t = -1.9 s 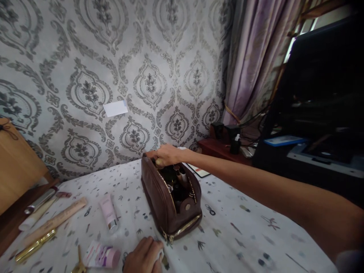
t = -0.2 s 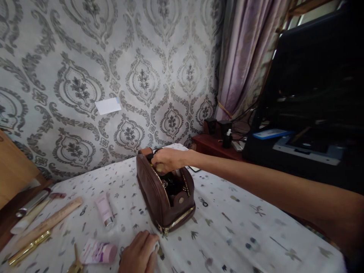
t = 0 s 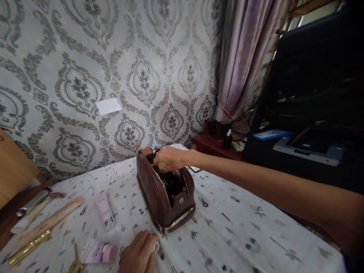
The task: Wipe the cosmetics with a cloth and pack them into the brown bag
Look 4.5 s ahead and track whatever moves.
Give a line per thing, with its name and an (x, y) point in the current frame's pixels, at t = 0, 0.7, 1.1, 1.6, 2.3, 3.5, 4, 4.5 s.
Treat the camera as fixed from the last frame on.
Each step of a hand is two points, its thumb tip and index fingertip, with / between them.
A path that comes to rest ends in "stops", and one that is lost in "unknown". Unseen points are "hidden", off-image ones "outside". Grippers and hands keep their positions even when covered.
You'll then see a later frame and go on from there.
small jar with cream-gold lid: (162, 165) (163, 173) (162, 167) (162, 166) stops
right hand: (164, 168)/(158, 168) (169, 174)/(161, 172) (166, 174)/(161, 166) (167, 171)/(160, 165) (167, 168)/(161, 165) (155, 202)/(168, 206) unknown

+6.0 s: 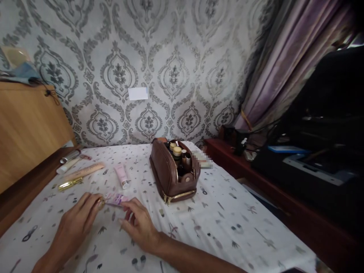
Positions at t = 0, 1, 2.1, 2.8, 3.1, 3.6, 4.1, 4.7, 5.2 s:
white cloth: hidden (124, 201) hidden hidden hidden hidden hidden hidden (128, 193)
shiny gold cosmetic tube: (71, 184) (71, 184) (71, 184) (73, 180) (71, 183) (130, 189) (132, 196) (130, 203) (124, 203)
gold cap with applicator wand: (101, 202) (121, 208) (121, 208) (122, 210) (122, 212) (126, 209) hidden hidden hidden
left hand: (99, 204)/(103, 199) (120, 188)/(125, 198) (113, 193)/(116, 193) (66, 187)/(64, 184) (67, 187)/(64, 188) (127, 197)/(127, 198) (130, 187)/(134, 183) (130, 187)/(129, 196) (126, 183)/(125, 190)
right hand: (120, 222)/(117, 209) (124, 204)/(124, 223) (125, 210)/(123, 210) (131, 204)/(126, 205) (132, 207)/(126, 209) (134, 196)/(128, 190) (131, 200)/(130, 201) (128, 208)/(128, 210) (125, 214)/(125, 210)

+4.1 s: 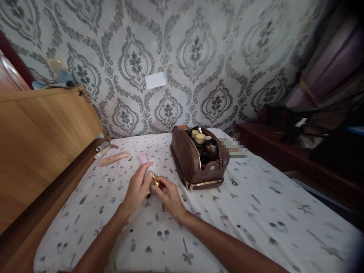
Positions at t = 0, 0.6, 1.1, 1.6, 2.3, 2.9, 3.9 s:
white cloth: hidden hidden (149, 177) (161, 173) (161, 191) stops
shiny gold cosmetic tube: (154, 180) (154, 186) (149, 185) (155, 171) (154, 187) (159, 179) (155, 184)
left hand: (151, 172)/(155, 169) (151, 172)/(151, 180) (147, 168)/(147, 175) (157, 175)/(155, 172) (154, 173)/(159, 185) (162, 180)/(163, 177) (157, 176)/(162, 182)
right hand: (152, 184)/(152, 184) (150, 190)/(150, 192) (148, 195)/(148, 192) (151, 186)/(157, 186) (158, 174)/(155, 174) (161, 171)/(160, 174) (165, 167)/(158, 168)

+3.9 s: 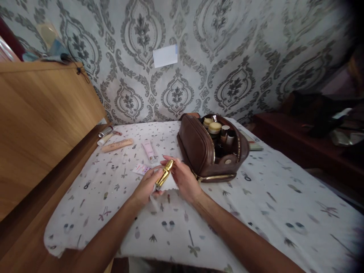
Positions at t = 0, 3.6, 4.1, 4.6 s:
white cloth: (169, 184) hidden hidden (211, 137)
shiny gold cosmetic tube: (163, 177) (238, 138) (243, 132) (227, 127)
gold cap with applicator wand: (169, 165) hidden (250, 131) (231, 128)
right hand: (175, 159)/(165, 159) (241, 136)/(237, 143) (247, 130)/(242, 134) (231, 121)/(227, 124)

